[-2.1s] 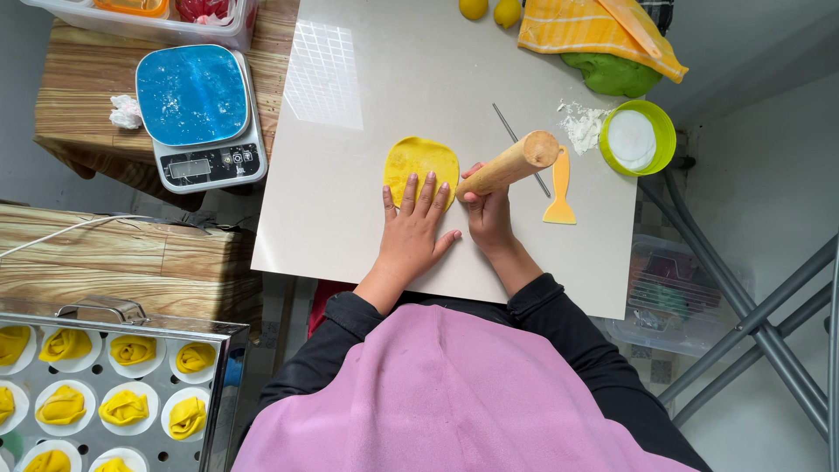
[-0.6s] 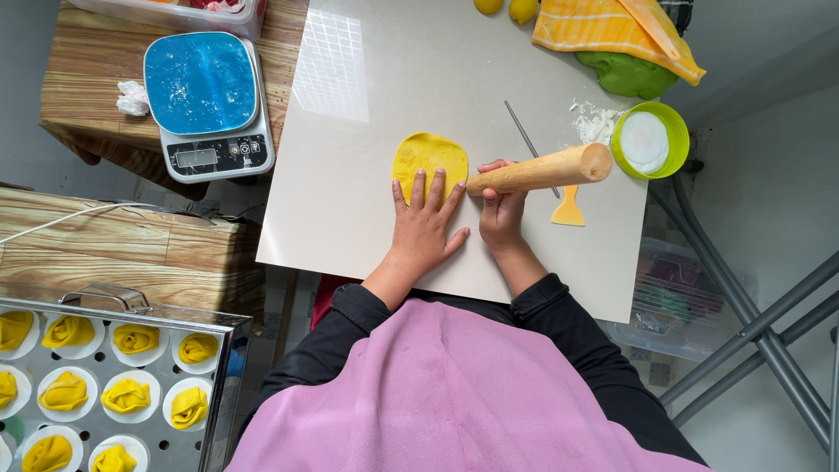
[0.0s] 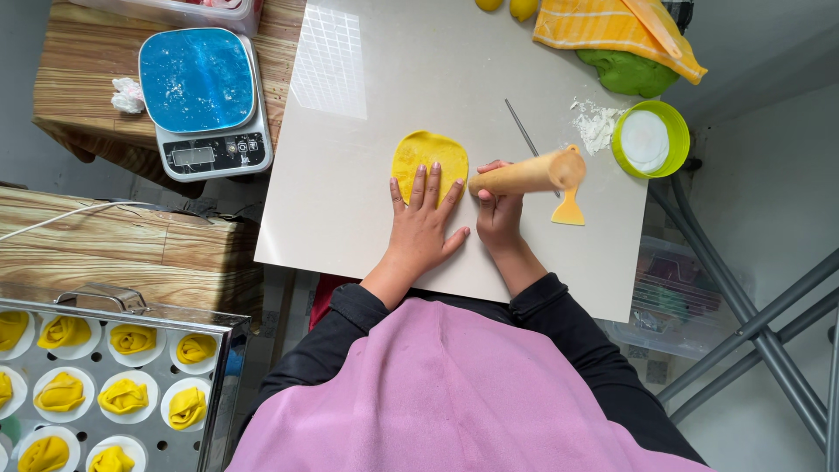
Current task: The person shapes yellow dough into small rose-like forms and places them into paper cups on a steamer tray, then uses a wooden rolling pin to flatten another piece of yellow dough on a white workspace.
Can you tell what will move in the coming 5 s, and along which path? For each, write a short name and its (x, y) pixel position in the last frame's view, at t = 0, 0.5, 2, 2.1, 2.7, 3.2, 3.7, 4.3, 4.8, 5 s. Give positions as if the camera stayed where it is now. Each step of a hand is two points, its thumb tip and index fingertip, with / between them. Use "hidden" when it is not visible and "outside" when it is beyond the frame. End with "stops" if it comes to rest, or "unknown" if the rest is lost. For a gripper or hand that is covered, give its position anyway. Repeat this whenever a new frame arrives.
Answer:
wooden rolling pin: (526, 177) (520, 162) (595, 160) (595, 160) (518, 135) (436, 159) (429, 165) (422, 197) (424, 201) (425, 177)
flat yellow dough disc: (430, 168) (430, 168) (448, 194) (451, 193) (420, 178) stops
left hand: (468, 228)/(460, 182) (467, 231)/(462, 183) (454, 183)/(456, 180) (460, 181)/(461, 176) (402, 196)/(377, 165) (412, 192)/(382, 158) (404, 112)/(390, 82) (387, 172)/(370, 140) (399, 184)/(363, 143) (408, 135)/(369, 99)
right hand: (485, 194)/(498, 164) (485, 189)/(497, 162) (539, 177)/(561, 154) (542, 175)/(561, 152) (510, 175)/(537, 147) (460, 189)/(473, 163) (460, 187)/(457, 162) (450, 220)/(448, 194) (437, 221)/(457, 176) (445, 160)/(462, 127)

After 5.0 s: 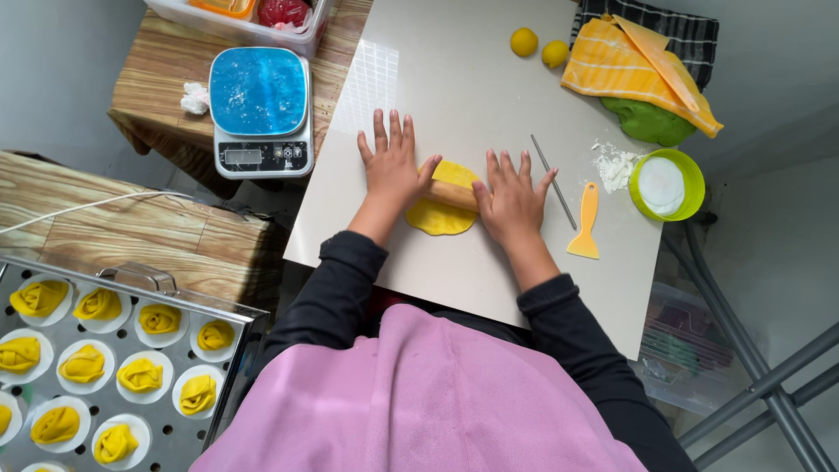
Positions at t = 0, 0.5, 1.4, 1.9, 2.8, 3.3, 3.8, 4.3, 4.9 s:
wooden rolling pin: (451, 195) (461, 175) (449, 228) (450, 232) (451, 231) (447, 232) (467, 228) (473, 222) (472, 220)
left hand: (441, 156)/(408, 120) (448, 120)/(409, 88) (435, 234)/(411, 198) (437, 244)/(413, 207) (434, 247)/(423, 213) (433, 247)/(418, 210) (383, 196)/(327, 160) (440, 180)/(419, 139) (449, 177)/(442, 163)
right hand: (473, 182)/(490, 154) (483, 147)/(506, 113) (469, 241)/(478, 217) (471, 243)/(479, 222) (470, 242)/(476, 222) (471, 242)/(477, 219) (484, 251)/(500, 221) (491, 247)/(508, 217) (490, 243)/(506, 215)

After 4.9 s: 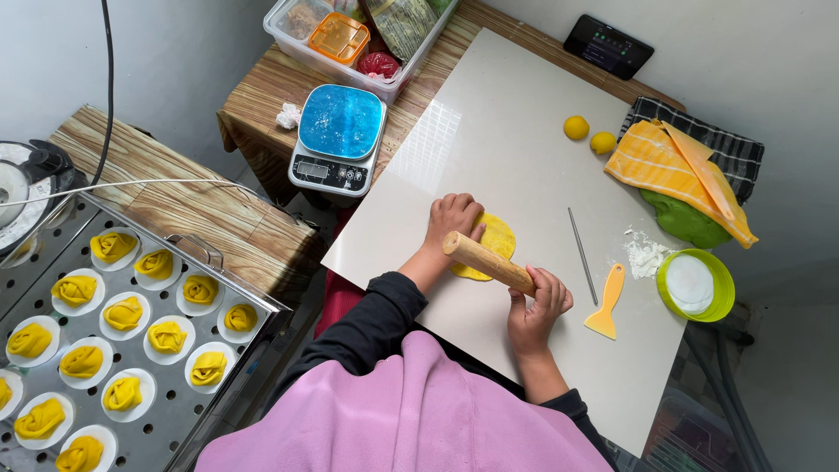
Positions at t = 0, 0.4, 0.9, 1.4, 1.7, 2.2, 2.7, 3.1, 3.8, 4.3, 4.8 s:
wooden rolling pin: (496, 266) (494, 266) (493, 267) (493, 266) (493, 267) (564, 210) (553, 182) stops
right hand: (508, 291)/(528, 269) (507, 291)/(528, 269) (506, 290)/(527, 270) (506, 290)/(526, 270) (505, 292)/(526, 270) (555, 242)/(563, 227) (567, 192)/(537, 181) stops

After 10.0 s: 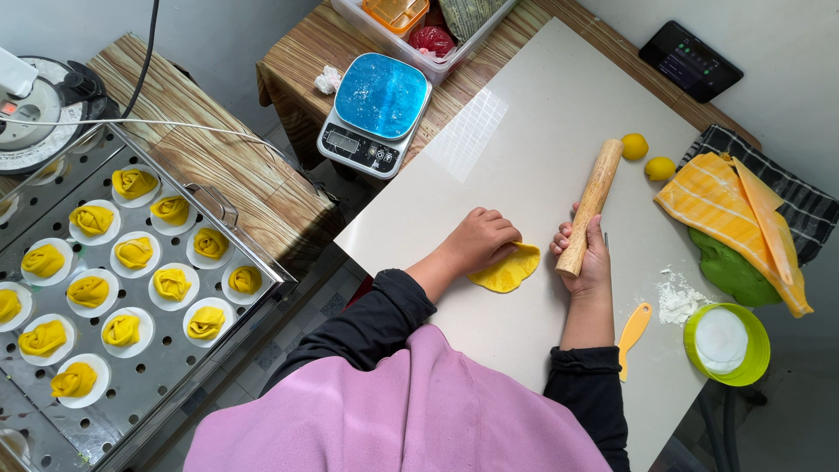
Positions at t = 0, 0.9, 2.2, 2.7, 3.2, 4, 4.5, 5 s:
wooden rolling pin: (590, 207) (590, 207) (588, 208) (585, 205) (584, 204) (583, 191) stops
right hand: (599, 215)/(574, 205) (598, 215)/(574, 206) (597, 214)/(572, 207) (594, 215)/(569, 216) (591, 213)/(572, 219) (575, 234)/(597, 204) (577, 235)/(589, 205) (498, 268)/(512, 243)

